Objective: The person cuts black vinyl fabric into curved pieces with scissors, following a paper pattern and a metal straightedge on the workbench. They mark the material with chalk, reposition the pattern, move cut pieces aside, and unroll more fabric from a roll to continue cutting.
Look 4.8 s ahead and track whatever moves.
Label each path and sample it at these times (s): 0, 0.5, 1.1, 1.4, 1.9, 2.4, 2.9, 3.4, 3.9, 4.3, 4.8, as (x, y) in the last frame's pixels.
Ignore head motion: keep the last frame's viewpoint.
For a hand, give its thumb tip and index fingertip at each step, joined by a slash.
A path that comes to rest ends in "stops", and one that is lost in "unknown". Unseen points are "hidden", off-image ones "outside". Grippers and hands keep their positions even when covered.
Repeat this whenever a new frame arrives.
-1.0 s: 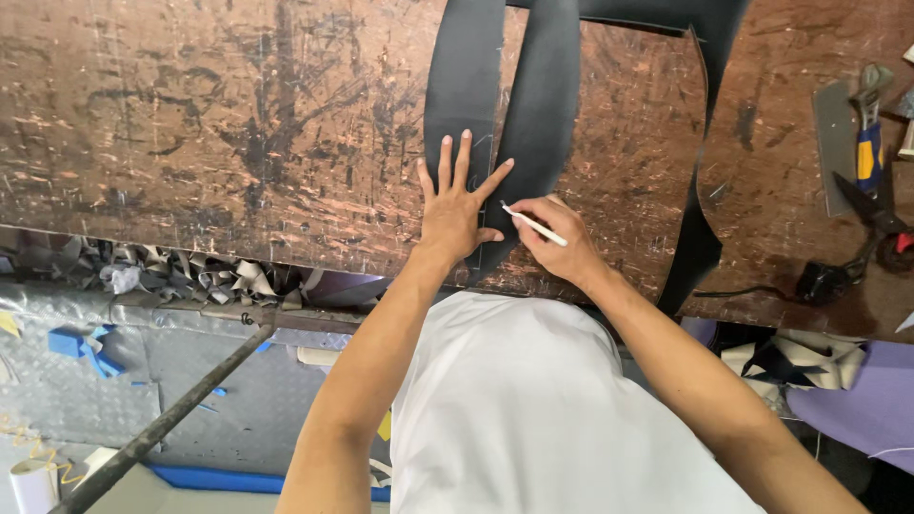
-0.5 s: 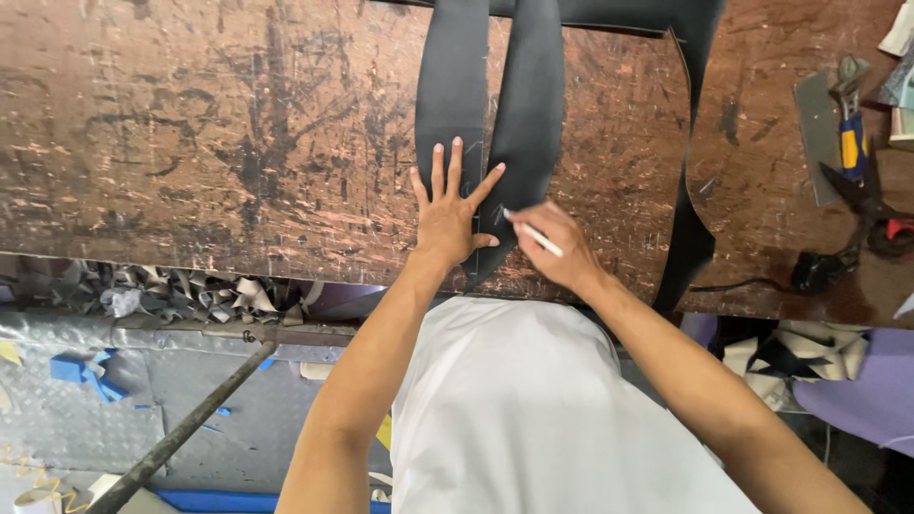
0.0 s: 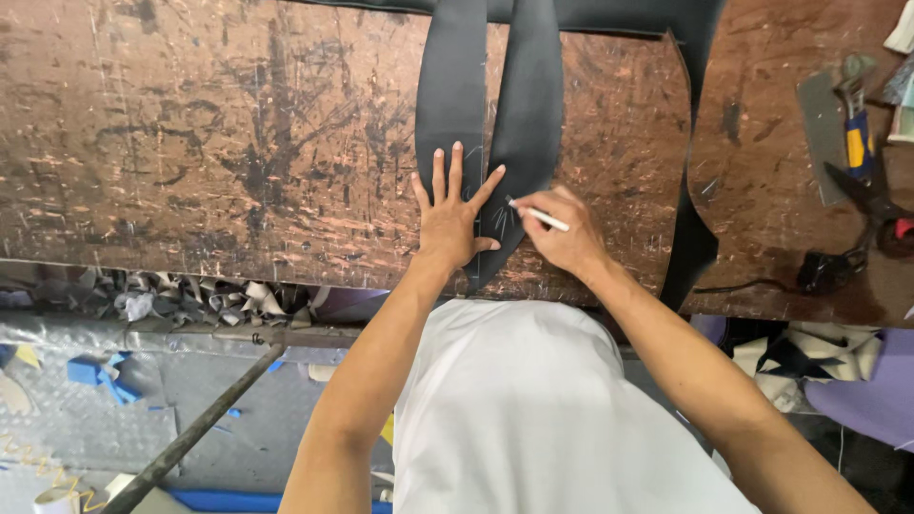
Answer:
white marking pencil: (541, 216) (540, 192) (556, 179) (575, 160) (650, 257) (649, 263) (669, 265) outside (876, 312) outside outside
pair of curved black vinyl pieces: (500, 131) (503, 127) (501, 132) (507, 132) (518, 157) (618, 101) (819, 279) outside outside hidden hidden
black vinyl offcut: (691, 247) (691, 247) (691, 247) (691, 247) (691, 247) (691, 247) (691, 247) (691, 247) (724, 259) (701, 269) (702, 280)
left hand: (496, 252)/(503, 166) (496, 251)/(503, 156) (496, 250)/(502, 154) (496, 247)/(501, 158) (465, 169)/(430, 118) (573, 195)/(566, 140) (666, 285)/(693, 261) (706, 227)/(718, 198) (769, 267)/(795, 225) (739, 272)/(750, 240) (724, 268)/(733, 255)
right hand: (527, 214)/(521, 206) (528, 188)/(524, 175) (536, 186)/(532, 176) (564, 163)/(562, 153) (662, 246)/(665, 232) (689, 257)/(696, 241) (694, 290)/(714, 264) outside outside outside (910, 208)/outside

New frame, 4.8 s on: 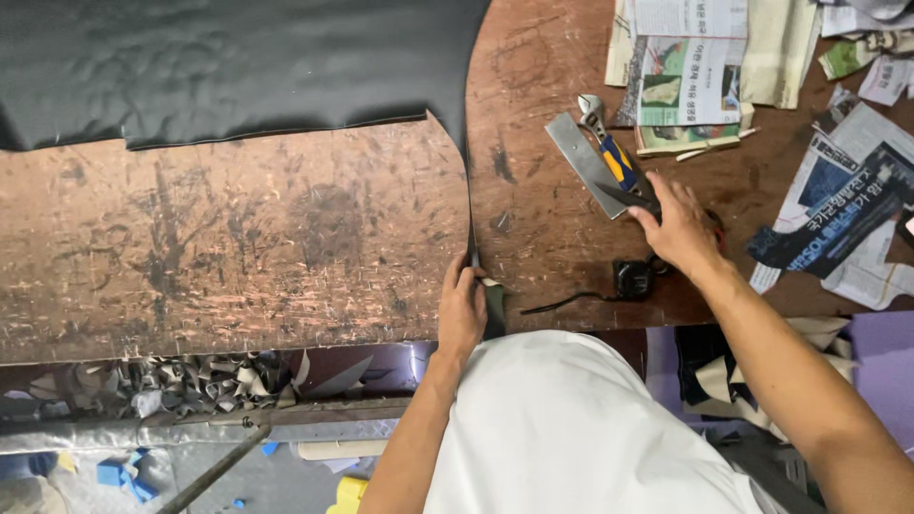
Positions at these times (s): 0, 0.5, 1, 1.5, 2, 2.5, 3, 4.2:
red-handled scissors: (660, 210) (669, 179) (503, 160) (486, 165) (482, 99) (490, 111) (516, 211) (534, 325)
large black vinyl sheet on a roll: (228, 69) (228, 69) (228, 69) (228, 69) (228, 69) (185, 36) (214, 147) (237, 213)
black vinyl offcut: (490, 300) (495, 292) (504, 291) (450, 311) (420, 345) stops
left hand: (480, 286)/(481, 273) (481, 290)/(480, 280) (470, 296)/(470, 288) (362, 312)/(361, 299) (148, 218)/(146, 220) (115, 134)/(63, 116) (160, 240)/(110, 222) (308, 289)/(280, 271)
right hand: (634, 209)/(651, 170) (651, 182)/(654, 156) (481, 166)/(495, 159) (457, 168)/(469, 161) (429, 95)/(462, 100) (443, 117)/(471, 129) (459, 210)/(489, 213) (509, 326)/(522, 315)

